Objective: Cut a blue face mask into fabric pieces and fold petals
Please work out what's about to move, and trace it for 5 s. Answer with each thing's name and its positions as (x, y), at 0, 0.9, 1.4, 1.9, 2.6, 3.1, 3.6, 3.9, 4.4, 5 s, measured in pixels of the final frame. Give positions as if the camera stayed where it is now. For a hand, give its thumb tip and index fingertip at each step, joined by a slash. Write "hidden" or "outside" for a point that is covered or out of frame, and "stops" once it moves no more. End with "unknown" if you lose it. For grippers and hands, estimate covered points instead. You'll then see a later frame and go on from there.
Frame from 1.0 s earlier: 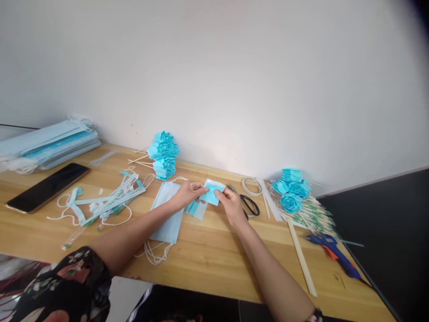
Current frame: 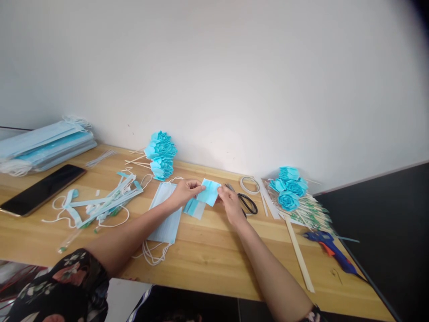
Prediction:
blue mask fabric piece: (209, 192) (223, 186) (207, 218) stops
blue mask fabric piece: (194, 208) (197, 206) (201, 185) (211, 190) (205, 183) (202, 192) (207, 198) (209, 196) (211, 195) (212, 192)
left hand: (207, 187)/(201, 192) (197, 197)/(195, 198) (201, 180)/(197, 184) (204, 180)/(198, 186) (202, 181)/(200, 173) (202, 182)/(201, 175) (209, 193)/(211, 181) (205, 185)/(210, 177) (209, 191)/(210, 182) (209, 190)/(210, 181)
right hand: (218, 187)/(214, 194) (229, 183)/(231, 191) (214, 194)/(212, 193) (220, 190)/(220, 182) (219, 192)/(215, 191) (212, 200)/(206, 200) (216, 192)/(209, 191) (216, 191)/(213, 184) (216, 191)/(215, 184) (217, 190)/(219, 196)

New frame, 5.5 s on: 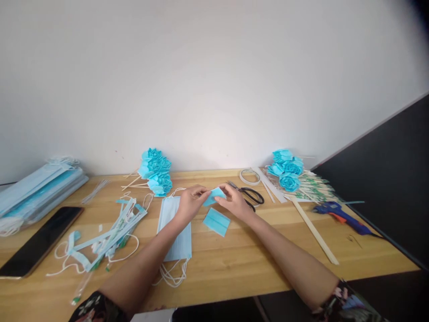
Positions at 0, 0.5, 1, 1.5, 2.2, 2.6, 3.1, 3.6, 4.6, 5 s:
blue mask fabric piece: (214, 196) (212, 190) (210, 193) (214, 201) (218, 197) (216, 204) (217, 201) (219, 189) (209, 192) (207, 192)
left hand: (210, 192)/(211, 197) (207, 188)/(206, 191) (206, 190)/(205, 195) (211, 196)/(211, 198) (217, 205)/(213, 204) (216, 195)/(214, 196) (218, 196)/(214, 198) (217, 191)/(214, 193) (210, 195)/(209, 190) (207, 192)/(206, 194)
right hand: (216, 197)/(215, 193) (219, 194)/(219, 195) (222, 189)/(218, 184) (217, 194)/(217, 195) (225, 187)/(223, 191) (220, 192)/(218, 195) (220, 190)/(219, 193) (218, 194)/(217, 185) (217, 196)/(211, 182) (217, 197)/(213, 184)

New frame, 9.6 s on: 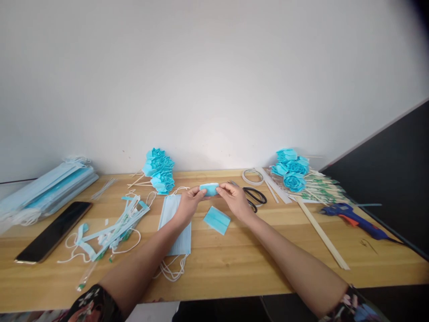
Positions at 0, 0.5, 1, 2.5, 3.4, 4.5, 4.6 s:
left hand: (208, 190)/(211, 191) (207, 187)/(210, 193) (211, 193)/(211, 189) (209, 191)/(210, 192) (214, 195)/(213, 195) (208, 201)/(211, 205) (208, 201)/(210, 205)
right hand: (217, 189)/(215, 191) (216, 188)/(213, 191) (215, 191)/(212, 195) (214, 193)/(215, 195) (215, 192)/(217, 195) (210, 199)/(208, 201) (210, 200)/(208, 201)

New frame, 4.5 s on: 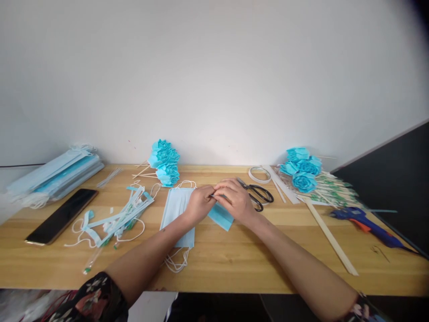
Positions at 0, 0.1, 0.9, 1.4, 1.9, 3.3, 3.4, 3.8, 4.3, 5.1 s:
blue mask fabric piece: hidden hidden (212, 187) (212, 188) (213, 187) (206, 182) (205, 182) (202, 181) (199, 179) (199, 179)
black-handled scissors: (255, 192) (255, 192) (255, 192) (255, 192) (255, 192) (251, 190) (260, 183) (236, 187) (237, 203) (236, 204)
left hand: (213, 196)/(216, 200) (213, 196)/(216, 200) (217, 187)/(218, 186) (216, 186)/(216, 186) (215, 185)/(214, 186) (208, 181)/(208, 181) (208, 181)/(208, 181) (205, 179)/(204, 180) (200, 177)/(200, 177) (200, 177)/(201, 176)
right hand: (216, 195)/(214, 197) (216, 195)/(214, 196) (218, 191)/(219, 189) (220, 187)/(219, 191) (223, 187)/(219, 187) (254, 194)/(252, 180) (256, 185)/(254, 173) (239, 180)/(222, 183) (234, 194)/(219, 203) (232, 194)/(218, 202)

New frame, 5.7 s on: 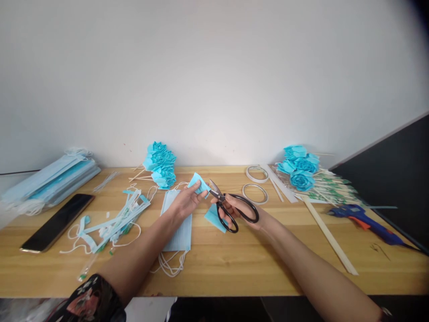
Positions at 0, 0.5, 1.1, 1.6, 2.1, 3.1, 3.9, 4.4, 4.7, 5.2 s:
right hand: (225, 195)/(212, 203) (226, 194)/(212, 199) (226, 194)/(212, 199) (223, 193)/(210, 200) (223, 193)/(210, 200) (228, 194)/(212, 185) stops

